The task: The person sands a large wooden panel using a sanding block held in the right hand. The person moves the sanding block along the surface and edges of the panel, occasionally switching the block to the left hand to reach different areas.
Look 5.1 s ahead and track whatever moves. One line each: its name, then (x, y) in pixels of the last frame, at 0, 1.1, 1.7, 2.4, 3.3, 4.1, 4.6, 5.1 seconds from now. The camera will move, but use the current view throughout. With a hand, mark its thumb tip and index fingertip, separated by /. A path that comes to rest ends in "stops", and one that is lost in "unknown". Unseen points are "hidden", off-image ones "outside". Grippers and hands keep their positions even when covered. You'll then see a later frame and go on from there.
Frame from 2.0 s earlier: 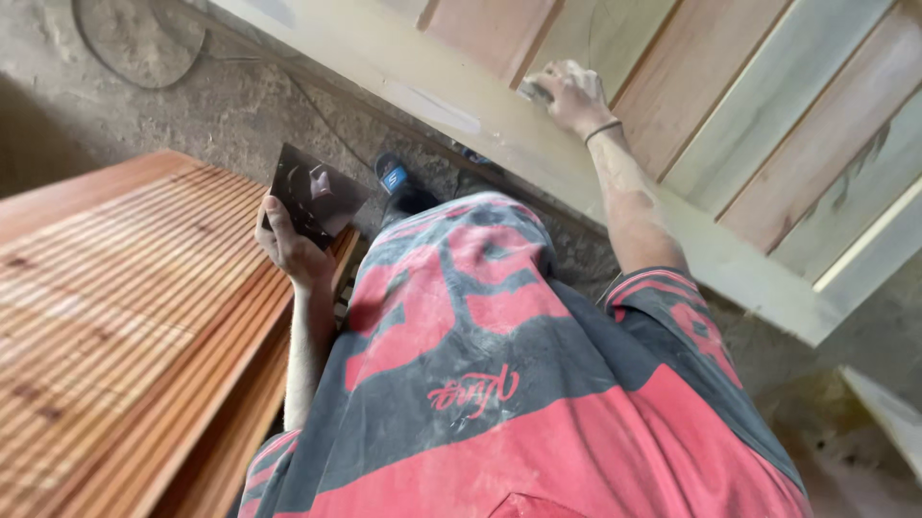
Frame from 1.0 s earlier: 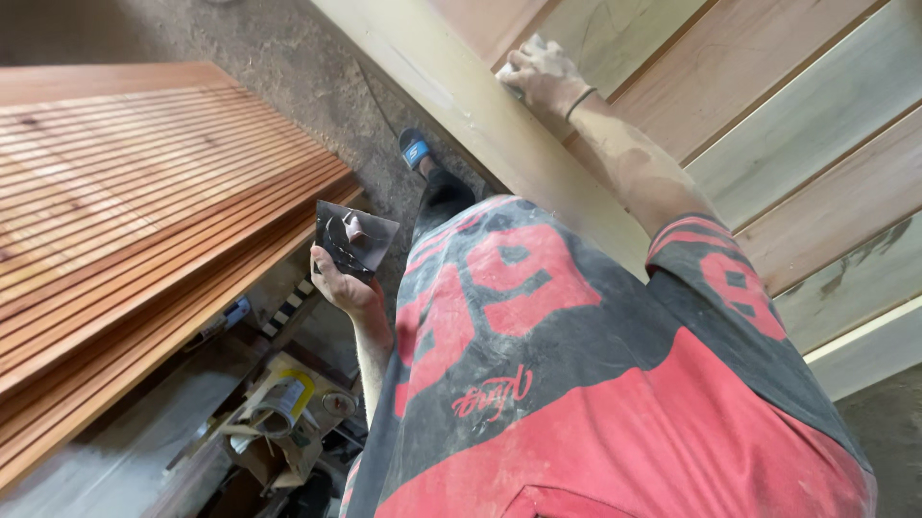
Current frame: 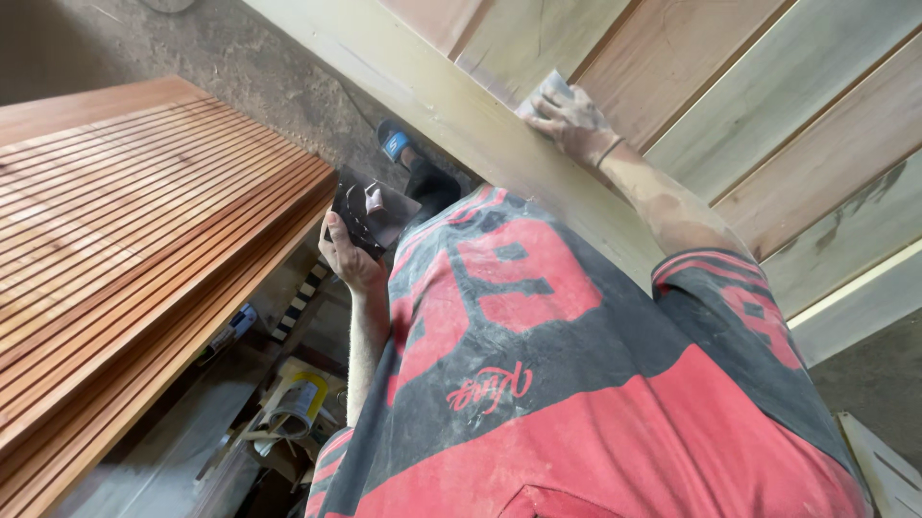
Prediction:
large dark metal scraper blade: (375, 213) (380, 214) (413, 186) (430, 169) (359, 234) (397, 186) (377, 151) (347, 107)
small metal scraper blade: (543, 96) (477, 51) (538, 115) (453, 236) (397, 240) (392, 235) (426, 214) (404, 243)
left hand: (324, 218)/(351, 202) (332, 221)/(357, 206) (356, 182)/(378, 168) (370, 153)/(391, 139) (339, 226)/(378, 196) (381, 168)/(415, 147) (312, 107)/(360, 98) (286, 92)/(338, 80)
right hand: (551, 138)/(526, 120) (488, 96)/(466, 80) (540, 132)/(525, 114) (457, 263)/(430, 242) (377, 269)/(352, 243) (391, 253)/(367, 239) (438, 223)/(420, 210) (458, 276)/(437, 262)

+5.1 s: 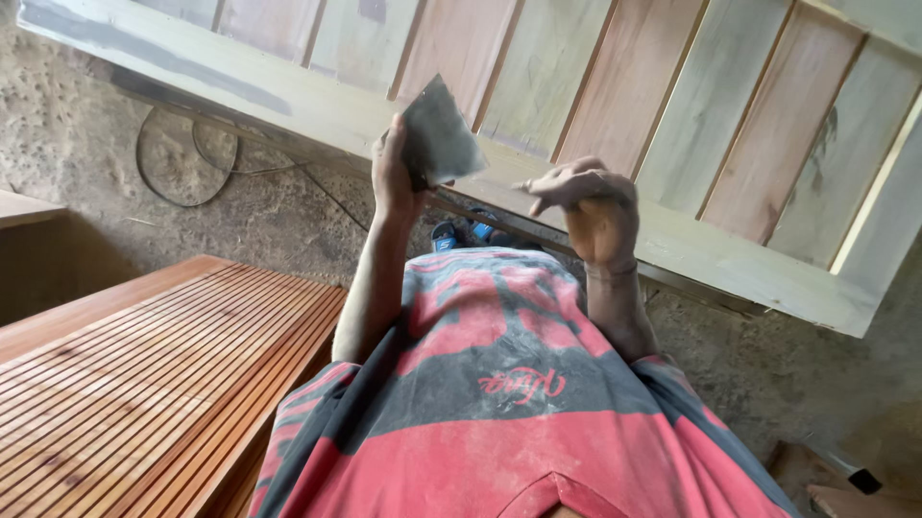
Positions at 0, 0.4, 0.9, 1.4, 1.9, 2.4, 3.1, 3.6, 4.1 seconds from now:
large dark metal scraper blade: (438, 135) (521, 172) (536, 188) (530, 165) (532, 151) (405, 179) (421, 236) (546, 283) (577, 309)
small metal scraper blade: (536, 187) (565, 201) (598, 192) (625, 194) (554, 205) (576, 174) (569, 167) (586, 163) (563, 159)
left hand: (397, 129)/(424, 122) (476, 158)/(495, 149) (504, 200)/(488, 172) (492, 151)/(514, 132) (491, 144)/(512, 129) (372, 177)/(385, 162) (392, 238)/(403, 222) (523, 299)/(520, 280) (562, 326)/(562, 302)
right hand: (588, 199)/(572, 185) (591, 233)/(576, 226) (602, 216)/(586, 206) (614, 221)/(606, 192) (568, 234)/(556, 207) (582, 177)/(572, 169) (568, 168)/(563, 166) (595, 180)/(578, 181) (568, 171)/(556, 173)

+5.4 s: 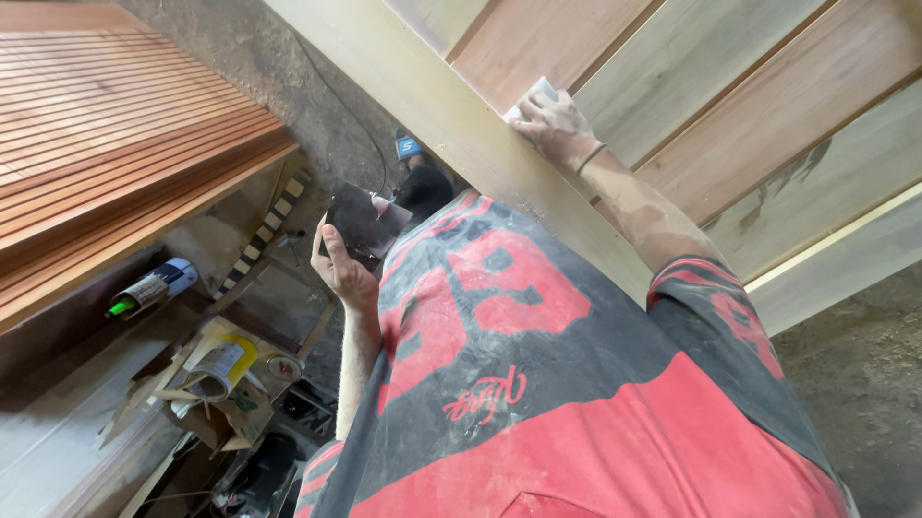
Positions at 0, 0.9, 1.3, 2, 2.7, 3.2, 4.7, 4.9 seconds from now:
large dark metal scraper blade: (367, 223) (424, 151) (453, 128) (454, 116) (379, 170) (408, 184) (459, 184) (456, 188)
small metal scraper blade: (530, 102) (540, 122) (539, 145) (555, 158) (541, 155) (565, 142) (600, 176) (612, 189)
left hand: (325, 228)/(348, 207) (369, 135)/(396, 124) (402, 115)/(442, 113) (409, 117)/(440, 92) (343, 166)/(366, 147) (373, 183)/(394, 169) (429, 179)/(443, 164) (426, 181)/(442, 166)
right hand: (530, 133)/(515, 125) (537, 148)/(521, 136) (539, 176)/(520, 153) (558, 168)/(544, 146) (550, 162)/(534, 150) (564, 178)/(545, 165) (594, 206)/(581, 194) (613, 213)/(590, 204)

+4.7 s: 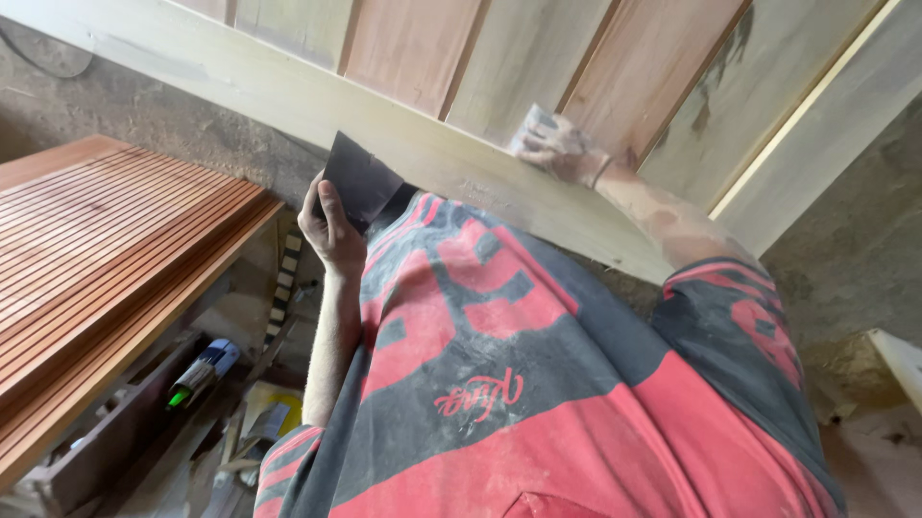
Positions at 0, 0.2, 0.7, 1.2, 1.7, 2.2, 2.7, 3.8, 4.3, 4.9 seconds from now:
large dark metal scraper blade: (360, 180) (358, 184) (360, 191) (348, 218) (343, 237) (441, 249) (484, 262) (550, 356) (569, 302) (562, 290)
small metal scraper blade: (532, 131) (550, 140) (551, 136) (499, 120) (544, 158) (457, 308) (527, 336) (611, 339) (626, 338) (635, 309)
left hand: (322, 183)/(342, 166) (319, 186)/(341, 169) (319, 198)/(339, 178) (311, 229)/(329, 209) (295, 250)/(309, 219) (395, 253)/(417, 234) (439, 269)/(453, 247) (546, 348)/(562, 311) (566, 290)/(576, 262) (537, 279)/(557, 254)
right hand: (538, 162)/(520, 155) (560, 163)/(535, 162) (565, 161)/(537, 160) (515, 144)/(487, 132) (551, 172)/(536, 168) (495, 313)/(461, 315) (542, 347)/(507, 347) (604, 355)/(575, 358) (625, 355)/(601, 363) (673, 307)/(649, 311)

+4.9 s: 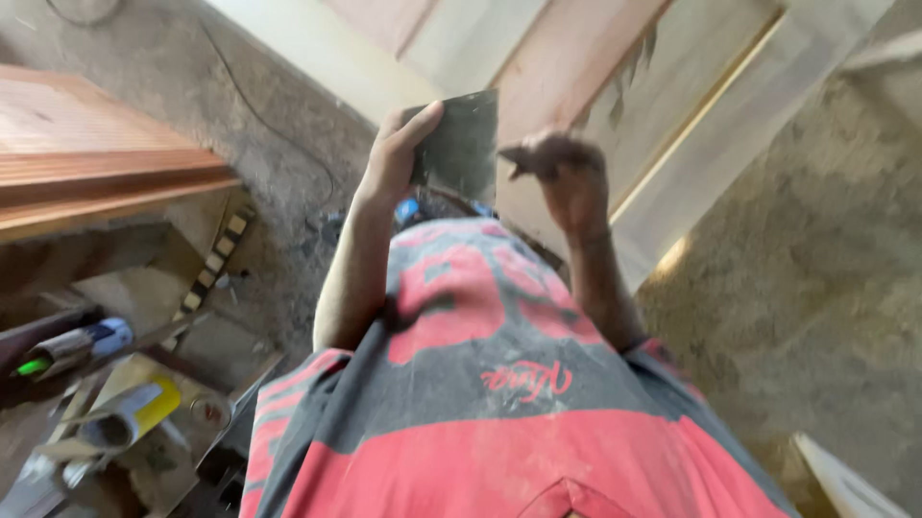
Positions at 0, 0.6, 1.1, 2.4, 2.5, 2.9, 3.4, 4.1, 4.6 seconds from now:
large dark metal scraper blade: (457, 144) (325, 158) (297, 125) (336, 209) (335, 204) (343, 201) (362, 186) stops
small metal scraper blade: (519, 158) (510, 128) (480, 139) (497, 113) (503, 114) (498, 116) (521, 130) (493, 109) (550, 155)
left hand: (431, 108)/(458, 109) (295, 160)/(315, 146) (265, 120)/(291, 116) (307, 213)/(326, 206) (304, 208)/(325, 203) (311, 202)/(333, 198) (327, 188)/(347, 177) stops
right hand: (553, 162)/(531, 159) (512, 133)/(504, 118) (489, 150)/(484, 135) (497, 147)/(484, 135) (502, 148)/(493, 139) (503, 144)/(487, 137) (524, 164)/(508, 155) (497, 135)/(484, 134) (553, 176)/(537, 175)

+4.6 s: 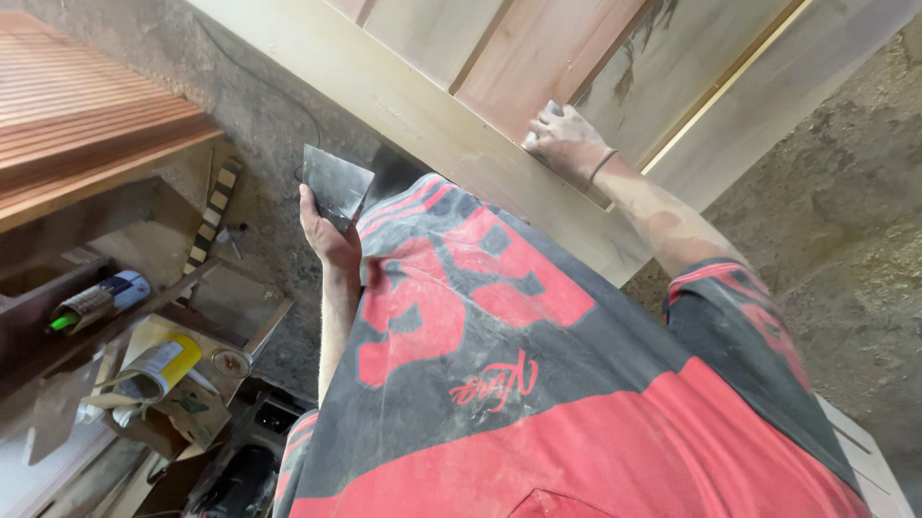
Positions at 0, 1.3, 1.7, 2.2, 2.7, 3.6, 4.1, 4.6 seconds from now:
large dark metal scraper blade: (336, 184) (338, 208) (331, 200) (357, 177) (360, 180) (441, 150) (434, 133) (424, 161)
small metal scraper blade: (542, 128) (541, 125) (542, 124) (483, 82) (545, 128) (521, 148) (505, 177) (506, 172)
left hand: (297, 191)/(317, 177) (302, 213)/(324, 198) (296, 207)/(317, 192) (319, 178)/(339, 167) (325, 183)/(346, 170) (400, 142)/(424, 127) (389, 92)/(416, 93) (418, 109)/(441, 114)
right hand: (545, 154)/(528, 151) (540, 155)/(523, 144) (545, 154)/(525, 145) (481, 108)/(476, 102) (542, 158)/(528, 151) (543, 177)/(520, 154) (510, 196)/(488, 169) (480, 146)/(518, 146)

